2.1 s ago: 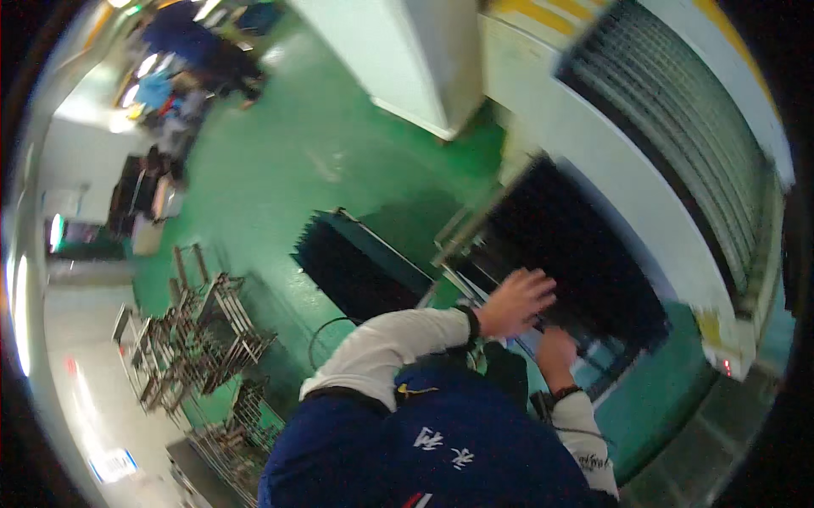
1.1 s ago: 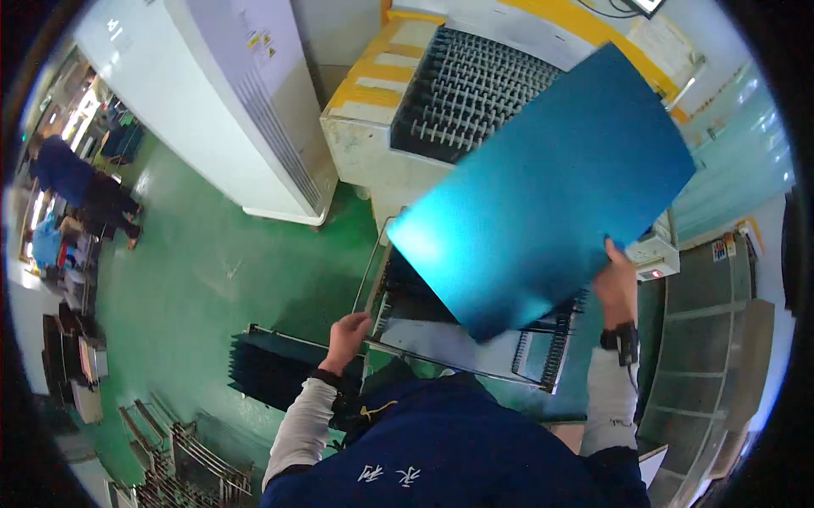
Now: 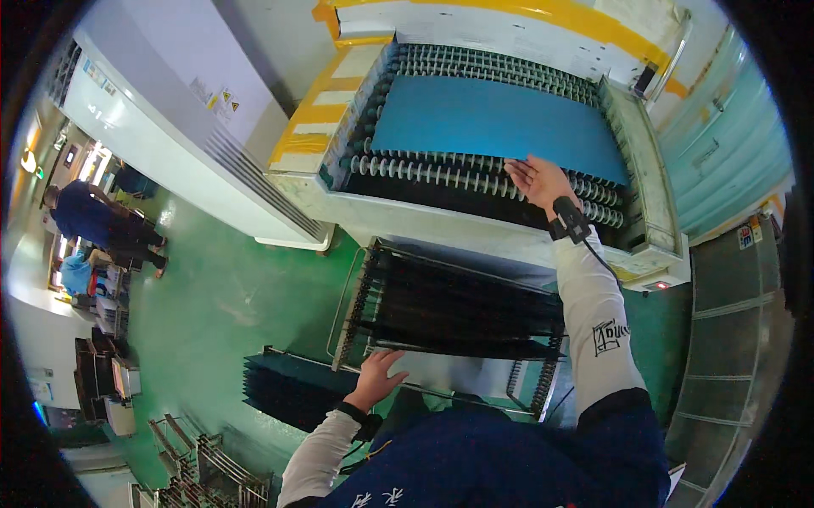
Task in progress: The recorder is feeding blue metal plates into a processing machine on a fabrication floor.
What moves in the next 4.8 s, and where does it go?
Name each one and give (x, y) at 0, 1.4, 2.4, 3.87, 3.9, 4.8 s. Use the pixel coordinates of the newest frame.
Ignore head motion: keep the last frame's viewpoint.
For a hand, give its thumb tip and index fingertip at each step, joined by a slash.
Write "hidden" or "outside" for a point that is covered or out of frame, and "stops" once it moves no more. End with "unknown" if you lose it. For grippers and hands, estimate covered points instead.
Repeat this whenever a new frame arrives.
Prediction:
blue metal plate: (499, 123) (505, 78) stops
blue metal plate: (460, 352) (466, 363) (616, 247) (717, 226) stops
small black control knob: hidden hidden (651, 294) (631, 293) stops
left hand: (405, 373)/(400, 354) (433, 374)/(435, 370) (443, 260)/(444, 252) (436, 339)/(436, 329) (434, 341)/(435, 330) (433, 346)/(430, 342)
right hand: (528, 155)/(520, 159) (525, 181)/(521, 163) (636, 307)/(628, 309) (634, 291)/(627, 294) stops

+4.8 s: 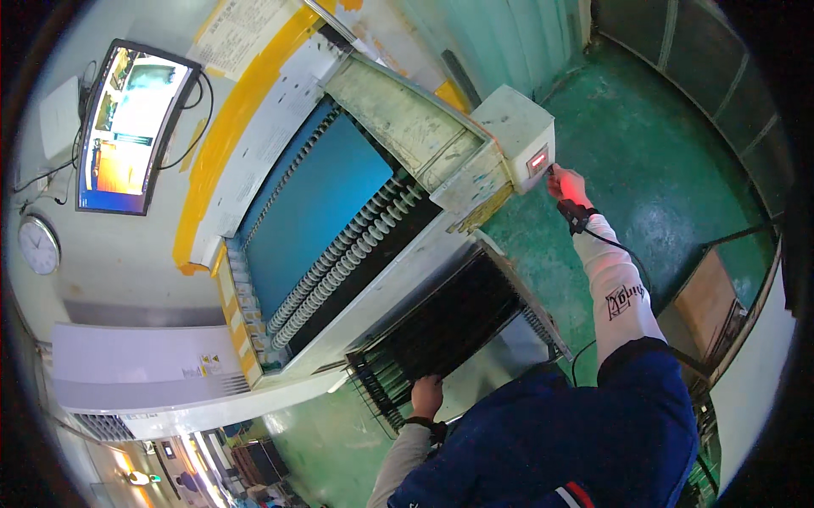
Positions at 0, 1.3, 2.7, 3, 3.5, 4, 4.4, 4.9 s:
blue metal plate: (460, 357) (466, 377) (276, 377) (279, 341) (309, 273) (321, 255) stops
left hand: (441, 383)/(440, 380) (442, 398)/(438, 391) (296, 404)/(296, 388) (314, 371)/(321, 367) (325, 322)/(343, 324) (376, 336)/(389, 341) (442, 391)/(433, 379) (438, 386)/(434, 381)

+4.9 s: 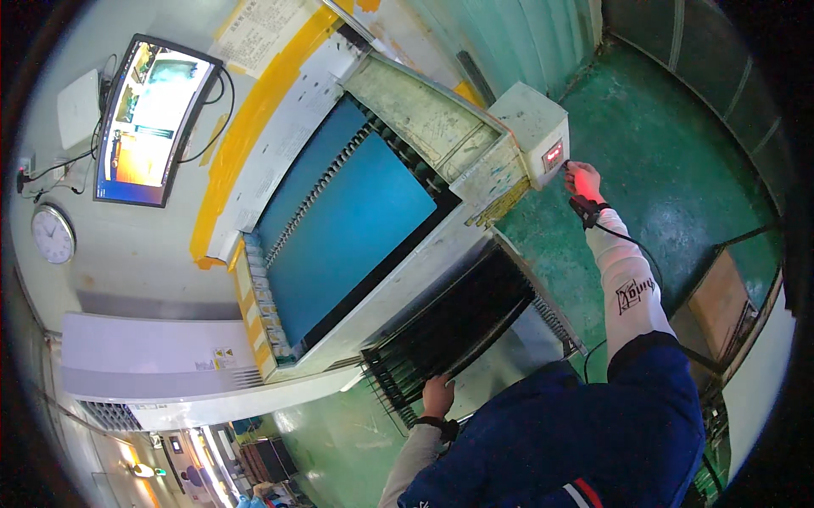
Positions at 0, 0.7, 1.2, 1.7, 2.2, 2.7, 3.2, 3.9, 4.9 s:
blue metal plate: (474, 353) (468, 351) (454, 349) (357, 345) (319, 361) (369, 350) (381, 340) (387, 327) (377, 293)
left hand: (453, 382)/(449, 377) (449, 382)/(449, 382) (422, 391)/(424, 387) (343, 433)/(346, 431) (319, 423)/(326, 405) (346, 408)/(354, 392) (358, 399)/(366, 384) (359, 388)/(370, 371) (360, 360)/(366, 347)

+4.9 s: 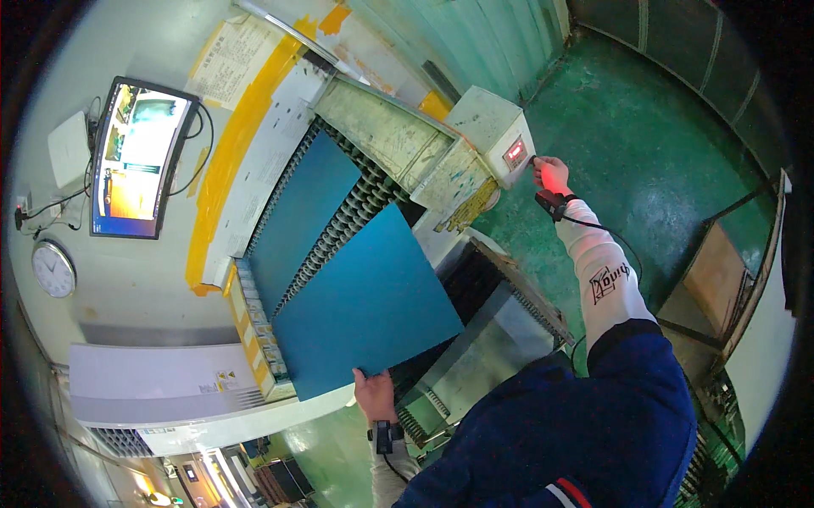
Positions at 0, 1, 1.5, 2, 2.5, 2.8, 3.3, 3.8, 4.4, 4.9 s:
blue metal plate: (362, 305) (345, 289) (329, 287) (307, 291) stops
blue metal plate: hidden hidden hidden hidden (451, 354) (433, 376) (425, 380) hidden hidden hidden
left hand: (351, 370)/(357, 357) (355, 333)/(363, 327) (370, 300)/(371, 302) (319, 335)/(339, 338) outside outside outside outside outside outside
right hand: (534, 157)/(535, 159) (552, 168)/(546, 165) (568, 201)/(564, 204) (520, 250)/(524, 249) (489, 290)/(493, 282) (450, 329)/(453, 324) (440, 365)/(440, 360) (440, 347)/(430, 342) (420, 379)/(413, 374) (416, 389)/(410, 384)

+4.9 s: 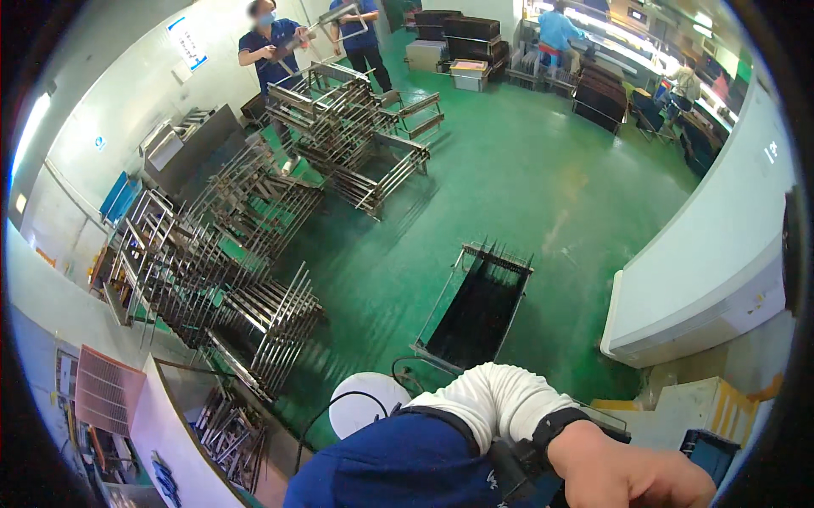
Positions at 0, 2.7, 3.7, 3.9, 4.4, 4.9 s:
blue metal plate: hidden hidden (566, 436) (566, 436) (553, 461) (538, 486)
right hand: (563, 450)/(570, 448) (569, 461)/(570, 462) (548, 489)/(545, 493) (546, 491)/(543, 495) stops

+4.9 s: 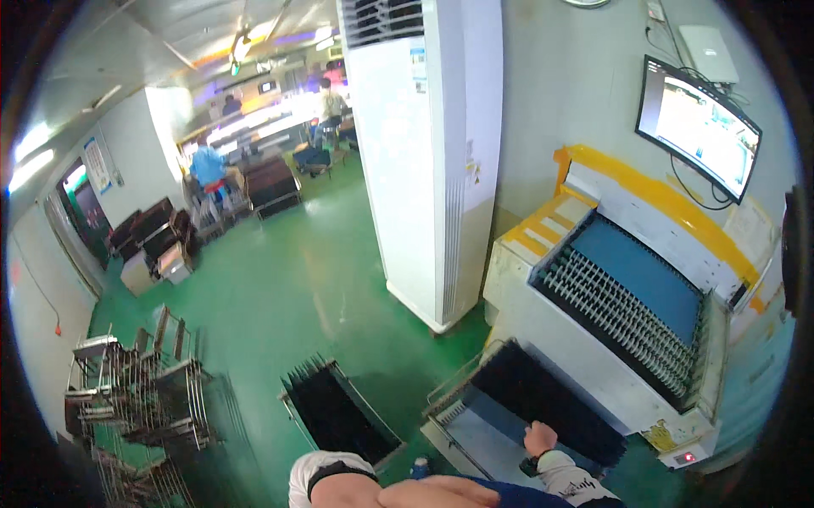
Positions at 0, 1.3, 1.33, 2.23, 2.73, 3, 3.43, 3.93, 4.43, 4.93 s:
blue metal plate: (524, 432) (522, 431) (522, 432) (518, 433) (516, 430) (514, 431) (518, 439) (531, 429) (620, 339) (619, 310)
right hand: (527, 430)/(532, 432) (529, 433)/(534, 434) (529, 432)/(534, 433) (526, 434)/(531, 434) (527, 432)/(532, 432) (526, 433)/(531, 433) (525, 433)/(530, 433) (548, 430)/(555, 425) (648, 384)/(646, 378) (636, 348)/(634, 348)

